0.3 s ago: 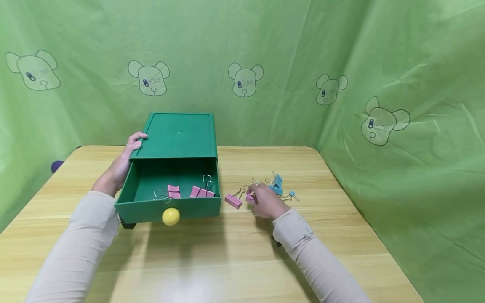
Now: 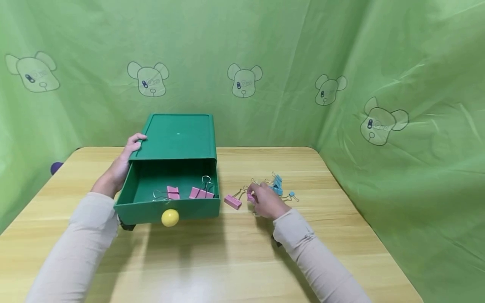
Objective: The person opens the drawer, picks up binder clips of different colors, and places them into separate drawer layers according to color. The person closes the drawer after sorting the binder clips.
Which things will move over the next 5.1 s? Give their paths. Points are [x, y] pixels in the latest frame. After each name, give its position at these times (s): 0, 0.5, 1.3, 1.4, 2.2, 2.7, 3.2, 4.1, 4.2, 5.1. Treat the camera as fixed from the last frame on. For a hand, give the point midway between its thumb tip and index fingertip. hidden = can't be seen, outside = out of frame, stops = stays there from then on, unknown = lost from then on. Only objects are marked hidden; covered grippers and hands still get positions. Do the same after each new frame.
medium pink binder clip: [251, 196] [252, 194] [247, 186] [246, 185] [243, 177] [240, 172] [237, 169] [231, 165] [230, 164] [221, 165]
right hand: [261, 198] [260, 192] [255, 186] [254, 185] [252, 177] [250, 171] [247, 169] [240, 166] [240, 165] [230, 166]

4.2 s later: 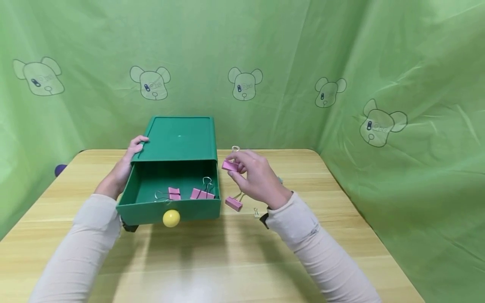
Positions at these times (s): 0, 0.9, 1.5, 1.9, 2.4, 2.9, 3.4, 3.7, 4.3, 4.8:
medium pink binder clip: [230, 166] [221, 166] [215, 165] [207, 168] [205, 174] [176, 198] stops
right hand: [240, 166] [230, 167] [223, 168] [217, 171] [214, 173] [213, 171] [217, 170] [223, 169] [240, 165] [243, 178]

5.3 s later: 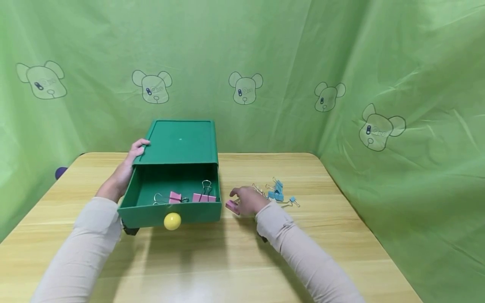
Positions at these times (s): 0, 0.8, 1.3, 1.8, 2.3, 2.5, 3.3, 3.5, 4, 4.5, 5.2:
large pink binder clip: [233, 207] [232, 207] [233, 209] [234, 200] [237, 194] [238, 192] [239, 185] [237, 183] [236, 177] [235, 172] [218, 168]
right hand: [241, 200] [243, 209] [239, 206] [241, 200] [246, 194] [247, 193] [247, 184] [245, 183] [244, 177] [241, 171] [224, 168]

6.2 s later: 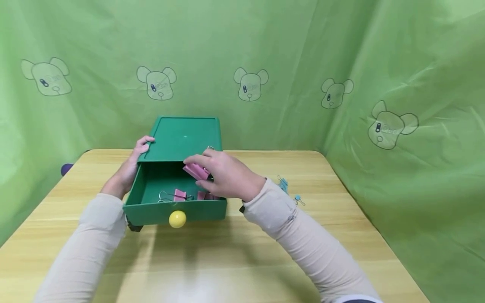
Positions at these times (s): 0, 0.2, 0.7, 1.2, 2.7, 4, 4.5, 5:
large pink binder clip: [196, 172] [195, 173] [197, 180] [196, 182] [187, 191] [188, 173] hidden hidden
green drawer with yellow knob: [177, 199] [177, 199] [177, 199] [177, 199] [177, 199] [178, 180] [179, 173] [182, 165]
left hand: [165, 141] [164, 141] [165, 141] [164, 141] [152, 147] [163, 169] [165, 165] [163, 162]
right hand: [204, 174] [203, 175] [201, 178] [203, 182] [231, 162] [224, 167] [225, 165] [232, 181]

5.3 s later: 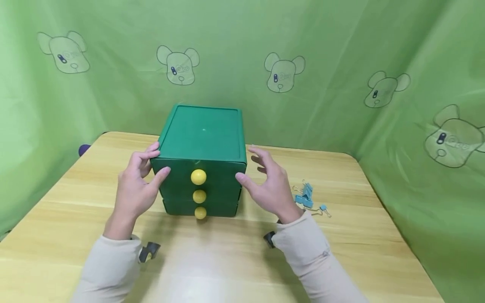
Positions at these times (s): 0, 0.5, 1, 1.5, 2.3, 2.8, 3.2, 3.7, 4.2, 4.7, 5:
green drawer with yellow knob: [200, 194] [200, 194] [200, 194] [200, 194] [206, 189] [205, 199] [203, 206] [202, 215] stops
left hand: [177, 160] [177, 160] [178, 161] [182, 156] [188, 153] stops
right hand: [254, 162] [249, 161] [251, 161] [254, 173] [211, 197] [211, 211] [208, 233] [207, 251] [210, 250] [251, 210] [278, 192]

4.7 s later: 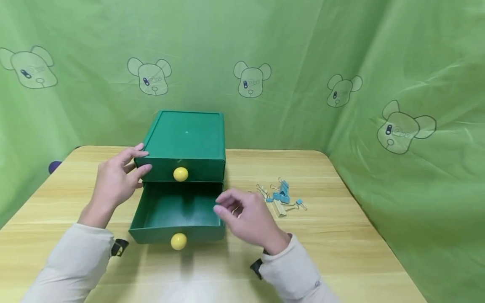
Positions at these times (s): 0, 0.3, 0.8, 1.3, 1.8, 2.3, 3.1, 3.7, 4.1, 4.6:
blue binder clip: [281, 198] [282, 197] [282, 196] [283, 196] [286, 196] [286, 197] [285, 190] [272, 183] [265, 178] [258, 177]
right hand: [228, 207] [254, 189] [289, 185] [293, 192] [295, 195] [294, 198] [292, 188] [279, 182] [271, 179] [265, 178]

